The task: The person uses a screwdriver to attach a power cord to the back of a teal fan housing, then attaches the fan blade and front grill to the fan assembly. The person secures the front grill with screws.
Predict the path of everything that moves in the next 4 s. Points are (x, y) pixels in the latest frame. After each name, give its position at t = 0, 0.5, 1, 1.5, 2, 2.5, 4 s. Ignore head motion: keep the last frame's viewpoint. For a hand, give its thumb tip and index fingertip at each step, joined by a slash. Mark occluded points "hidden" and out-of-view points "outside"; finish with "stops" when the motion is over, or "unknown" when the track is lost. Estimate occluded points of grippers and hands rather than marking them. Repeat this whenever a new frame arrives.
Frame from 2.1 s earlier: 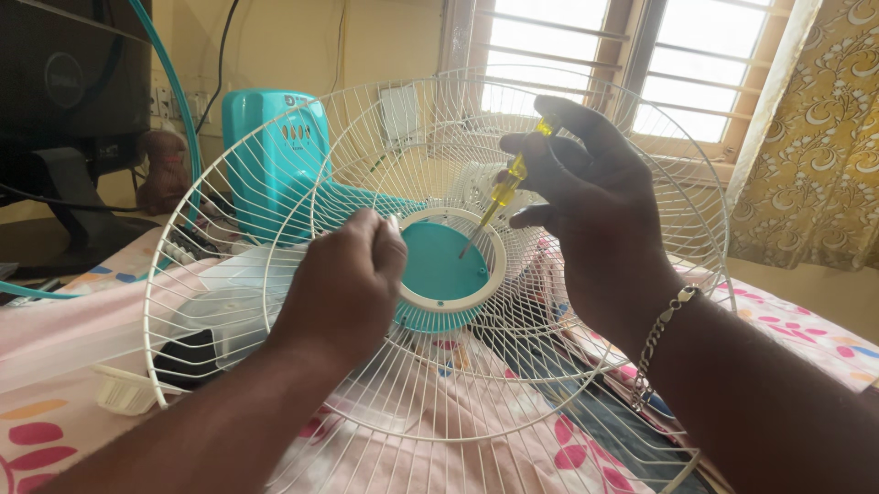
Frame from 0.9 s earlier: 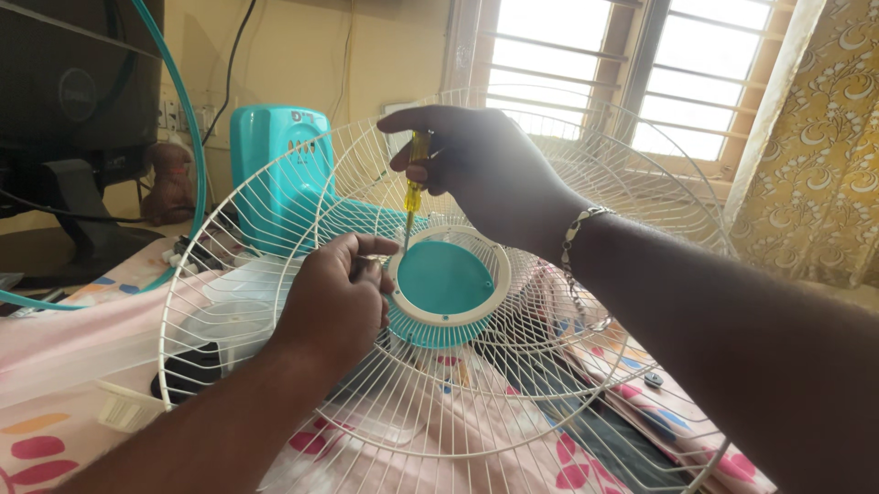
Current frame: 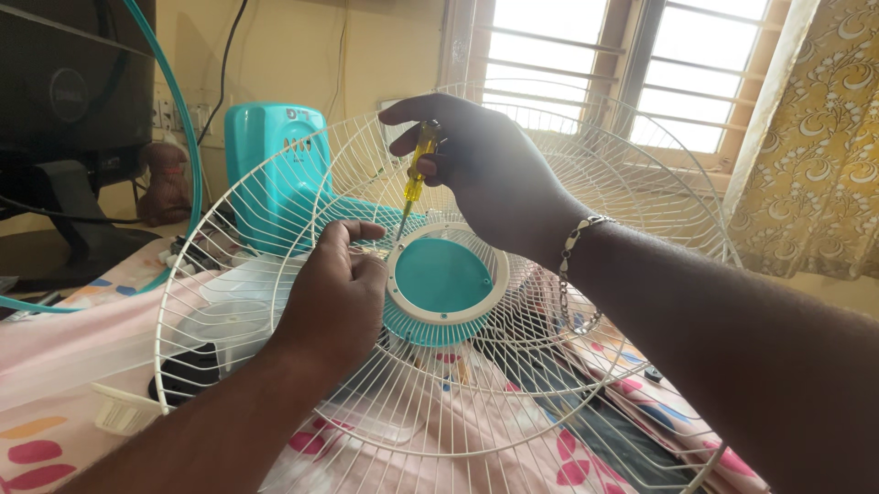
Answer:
left hand: (373, 257)/(380, 232) (387, 259)/(397, 240) (390, 258)/(402, 246) stops
right hand: (421, 161)/(387, 122) (417, 162)/(381, 128) (395, 178)/(393, 136) (387, 163)/(398, 134) (398, 153)/(394, 136) (404, 146)/(387, 140) (387, 177)/(388, 135)

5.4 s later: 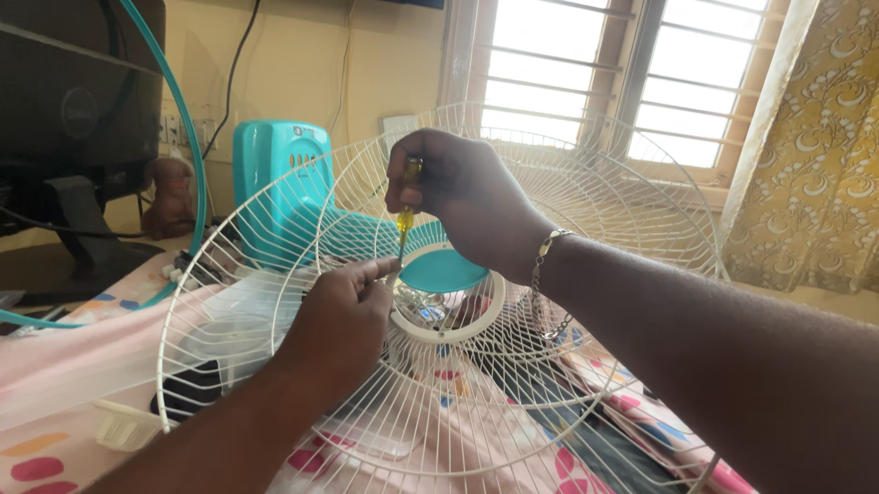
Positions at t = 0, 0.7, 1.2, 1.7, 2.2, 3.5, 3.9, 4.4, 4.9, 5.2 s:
right hand: (402, 195)/(395, 178) (386, 208)/(401, 172) (373, 207)/(381, 168) (389, 157)/(379, 177) (370, 171)/(384, 173) (361, 182)/(408, 174) (374, 172)/(402, 172) (376, 176)/(380, 170) (380, 172)/(376, 150) (359, 188)/(372, 157)

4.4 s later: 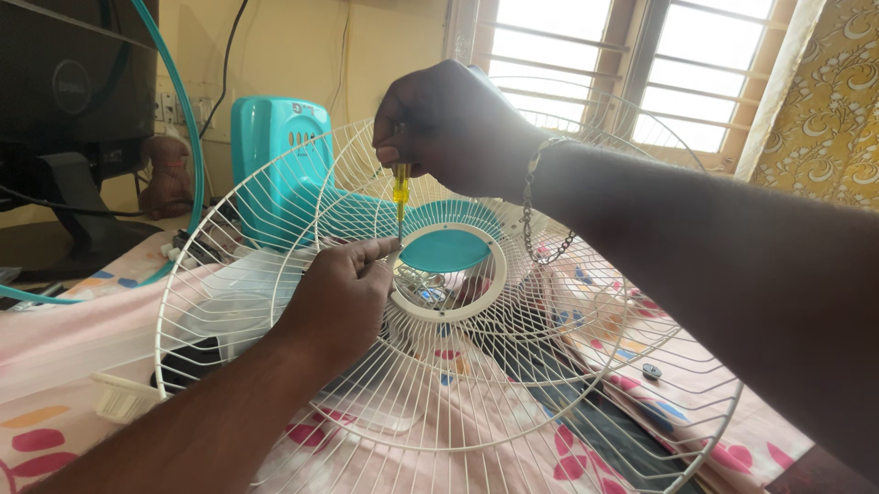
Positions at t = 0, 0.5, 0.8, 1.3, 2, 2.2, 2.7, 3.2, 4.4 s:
right hand: (377, 149)/(381, 143) (381, 144)/(377, 122) (359, 160)/(372, 129) (373, 156)/(398, 145) (388, 146)/(377, 140) (408, 150)/(391, 130) (373, 138)/(381, 124) (382, 151)/(409, 142) (370, 150)/(382, 126)

